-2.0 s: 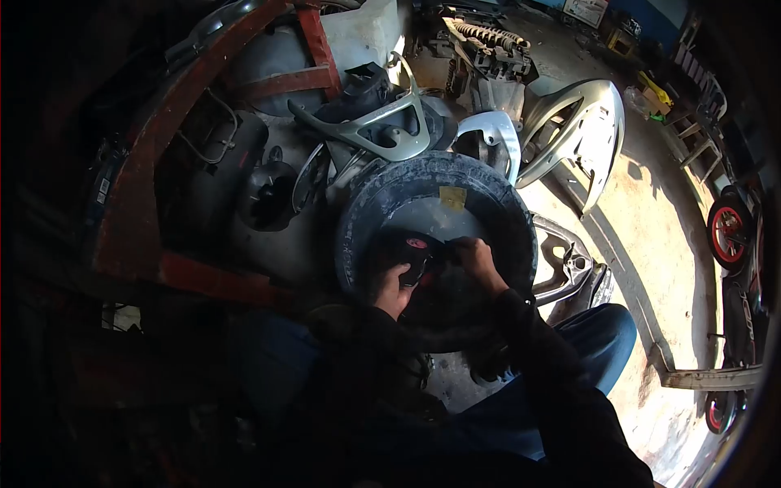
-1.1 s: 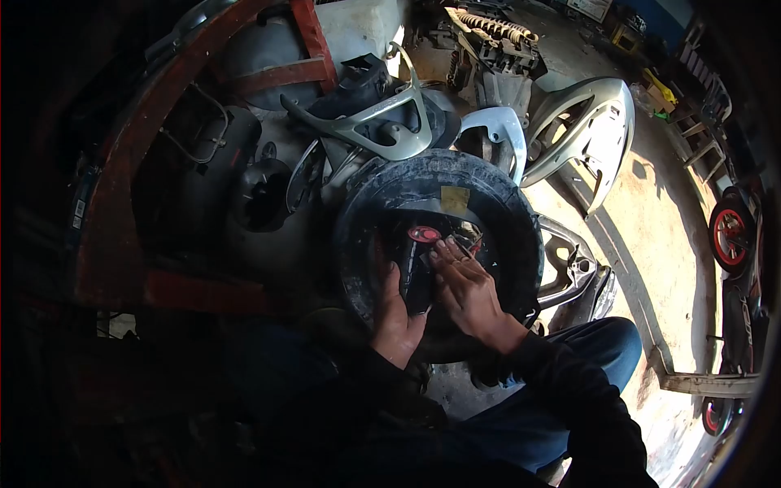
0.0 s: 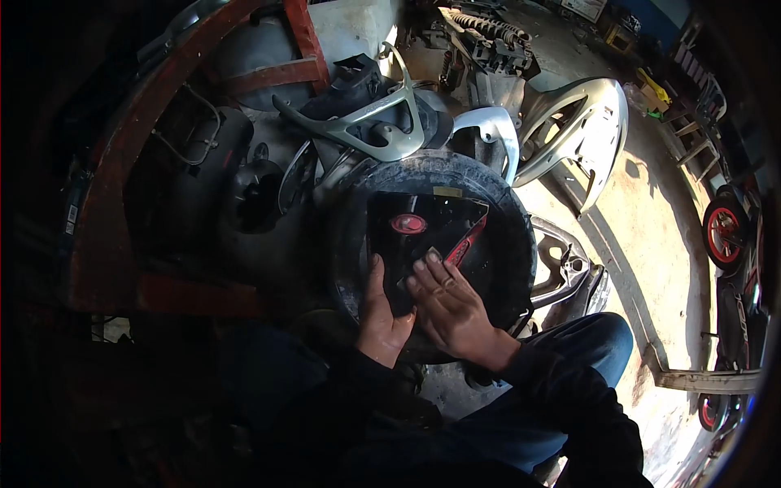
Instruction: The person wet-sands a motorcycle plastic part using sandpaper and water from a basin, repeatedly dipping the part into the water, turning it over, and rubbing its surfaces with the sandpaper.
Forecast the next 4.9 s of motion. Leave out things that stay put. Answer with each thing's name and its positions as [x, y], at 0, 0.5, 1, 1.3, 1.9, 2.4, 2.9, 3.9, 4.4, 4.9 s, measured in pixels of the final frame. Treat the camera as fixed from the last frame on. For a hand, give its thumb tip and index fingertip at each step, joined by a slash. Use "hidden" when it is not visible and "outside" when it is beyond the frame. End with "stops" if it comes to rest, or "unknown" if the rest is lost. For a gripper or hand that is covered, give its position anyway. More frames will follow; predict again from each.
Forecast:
black motorcycle cover with red emblem: [419, 240] [416, 241] [416, 245] [413, 246] [408, 252] stops
small gray sandpaper piece: [431, 257] [436, 248] [465, 218] [434, 253] [448, 217] [472, 206] [466, 205] [469, 206] stops
left hand: [375, 257]/[396, 251] [371, 258]/[391, 253] [369, 260]/[391, 255] [363, 262]/[387, 254] [358, 271]/[378, 263] [351, 276]/[373, 265] [351, 273]/[370, 264] [350, 271]/[372, 261] [348, 275]/[367, 265] [348, 274]/[368, 266]
right hand: [426, 308]/[415, 279] [435, 293]/[426, 259] [454, 265]/[446, 232] [447, 285]/[434, 252] [451, 250]/[446, 222] [474, 234]/[474, 203] stops

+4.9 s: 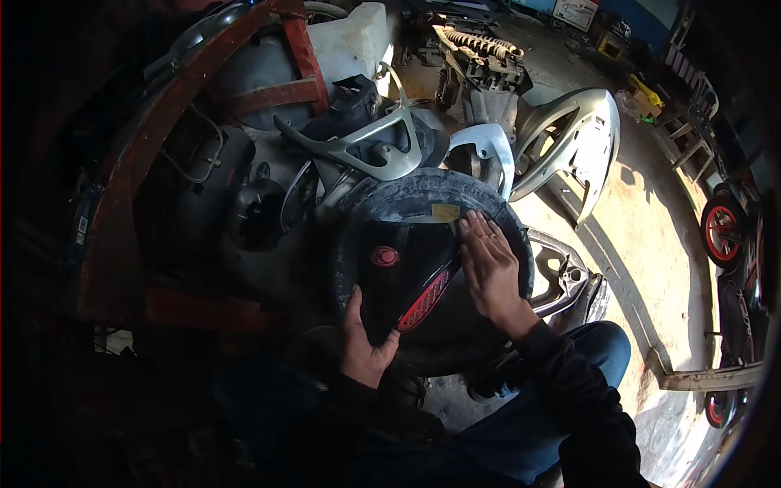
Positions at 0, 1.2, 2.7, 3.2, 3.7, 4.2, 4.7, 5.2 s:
black motorcycle cover with red emblem: [404, 266] [415, 268] [405, 266] [404, 263] [409, 262] [402, 258] [389, 253] [389, 250]
small gray sandpaper piece: [465, 227] [425, 271] [408, 294] [392, 320] [401, 312] [397, 304] hidden hidden
left hand: [350, 289]/[369, 282] [363, 288]/[383, 281] [355, 281]/[377, 276] [353, 279]/[377, 277] [355, 284]/[380, 281] [351, 275]/[377, 265] [332, 273]/[358, 257] [329, 274]/[359, 256]
right hand: [465, 251]/[464, 221] [438, 300]/[427, 273] [427, 315]/[412, 288] [414, 340]/[396, 316] [408, 347]/[391, 324] [416, 332]/[401, 303] [466, 269]/[455, 233] [432, 315]/[405, 269]

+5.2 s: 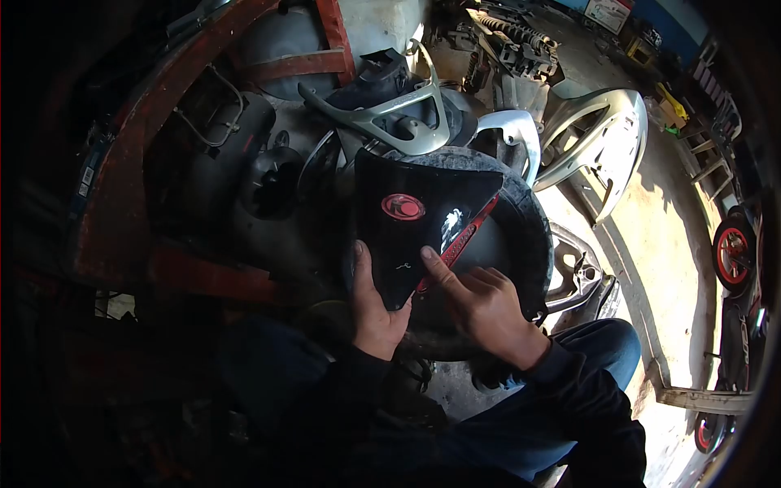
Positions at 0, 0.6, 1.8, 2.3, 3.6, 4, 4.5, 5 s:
black motorcycle cover with red emblem: [416, 222] [422, 221] [416, 256] [408, 263] [414, 253] [427, 248] [423, 249] [416, 243]
left hand: [351, 241]/[383, 226] [352, 241]/[382, 222] [409, 275]/[404, 264] [399, 268]/[404, 263] [383, 261]/[412, 253] [387, 268]/[419, 262] [394, 266]/[427, 261] [398, 272]/[422, 265]
right hand: [455, 295]/[434, 242] [447, 303]/[409, 273] [472, 274]/[476, 260] [436, 264]/[430, 253] [439, 330]/[421, 304] [438, 335]/[421, 303] [433, 335]/[425, 301] [436, 316]/[427, 279]

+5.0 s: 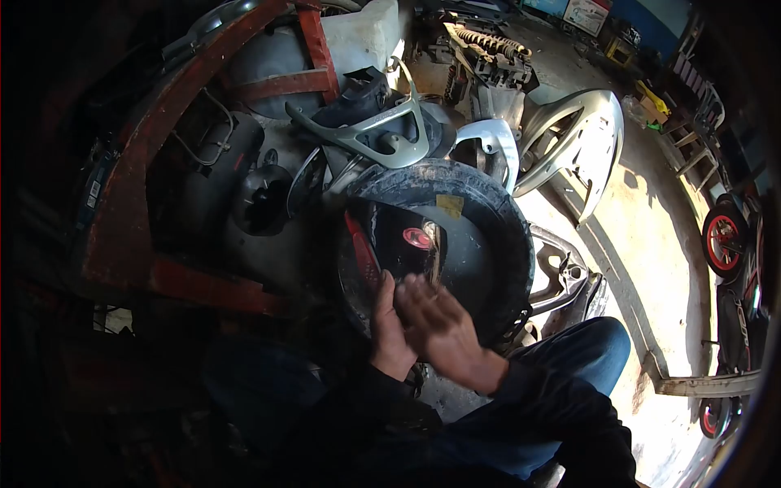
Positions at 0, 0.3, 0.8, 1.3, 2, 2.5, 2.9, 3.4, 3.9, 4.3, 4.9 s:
small gray sandpaper piece: [408, 289] [404, 291] [399, 301] [406, 291] [421, 259] [425, 256] [416, 295] [409, 296] [419, 279] [423, 251] [408, 270]
left hand: [382, 277]/[404, 270] [377, 279]/[401, 269] [367, 268]/[394, 256] [374, 265]/[401, 255] [386, 264]/[412, 259] [388, 262]/[412, 256] [393, 266]/[417, 258] [386, 262]/[408, 255] [386, 264]/[405, 254] stops
right hand: [417, 315]/[406, 280] [410, 324]/[401, 288] [409, 340]/[400, 300] [416, 330]/[406, 290] [423, 312]/[418, 271] [430, 304]/[425, 263] [430, 316]/[424, 275] [419, 335]/[410, 296] [426, 317]/[421, 281] [426, 294]/[421, 255] [415, 309]/[408, 272]

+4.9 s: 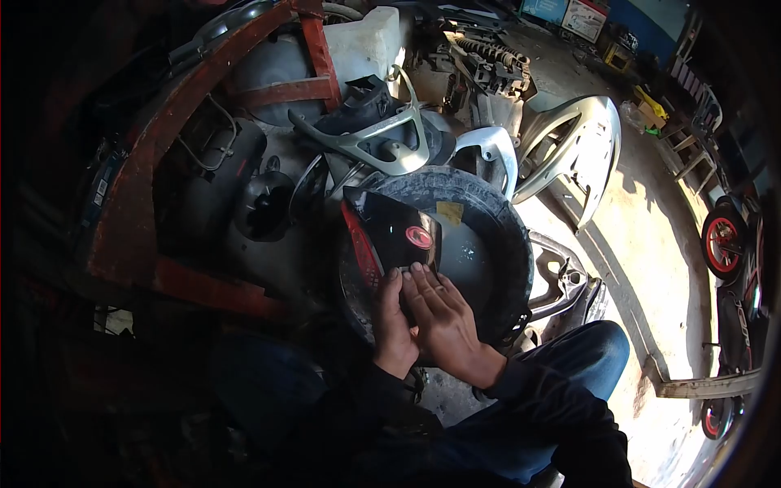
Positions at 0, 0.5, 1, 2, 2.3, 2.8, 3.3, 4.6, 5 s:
black motorcycle cover with red emblem: [394, 243] [395, 244] [405, 248] [409, 237] [410, 241] [418, 247] [417, 256] [431, 262] [434, 258]
small gray sandpaper piece: [409, 273] [414, 278] [425, 266] [423, 254] [412, 273] [415, 270] [419, 274] [406, 295] [423, 272]
left hand: [390, 272]/[408, 259] [392, 271]/[407, 262] [396, 269]/[412, 259] [391, 255]/[409, 249] [389, 255]/[411, 252] [370, 255]/[400, 256] [350, 255]/[404, 250] stops
right hand: [416, 311]/[409, 275] [417, 312]/[412, 277] [428, 300]/[424, 265] [426, 293]/[422, 255] [416, 315]/[412, 274] [420, 308]/[405, 271] [428, 310]/[414, 275] [418, 323]/[402, 294] [428, 304]/[421, 269]

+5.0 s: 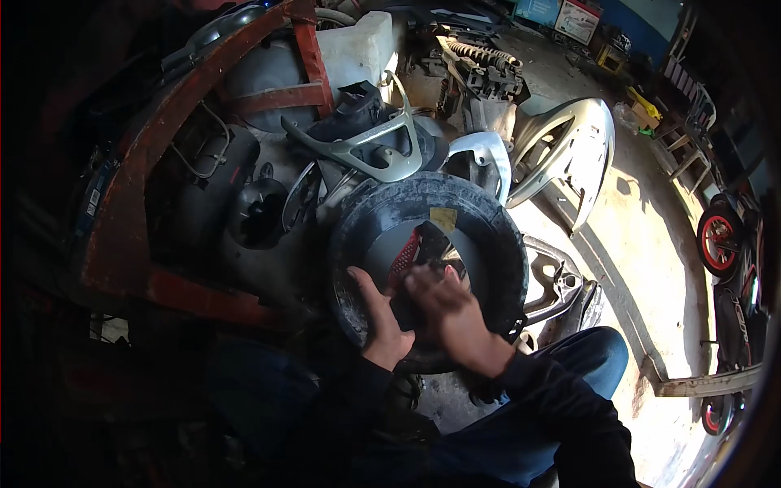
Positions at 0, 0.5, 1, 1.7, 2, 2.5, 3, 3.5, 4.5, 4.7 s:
black motorcycle cover with red emblem: [427, 266] [421, 265] [426, 269] [423, 268] [420, 268] [404, 269] [407, 264] [404, 262] [412, 260] [417, 257]
small gray sandpaper piece: [416, 281] [418, 281] [407, 297] [413, 290] [400, 312] [400, 303] [400, 302] [403, 305] [450, 247] [414, 285]
left hand: [343, 269]/[408, 274] [341, 272]/[400, 273] [342, 274]/[405, 280] [334, 269]/[405, 267] [332, 273]/[398, 263] [363, 268]/[396, 257] [359, 269]/[395, 263] [356, 265]/[386, 253] [367, 264]/[386, 249] [379, 273]/[390, 264]
right hand: [422, 312]/[414, 278] [415, 323]/[410, 287] [419, 329]/[404, 296] [421, 321]/[409, 290] [412, 344]/[397, 313] [413, 338]/[396, 305] [406, 348]/[388, 319] [415, 343]/[398, 312] [455, 283]/[441, 254] [435, 316]/[415, 290]

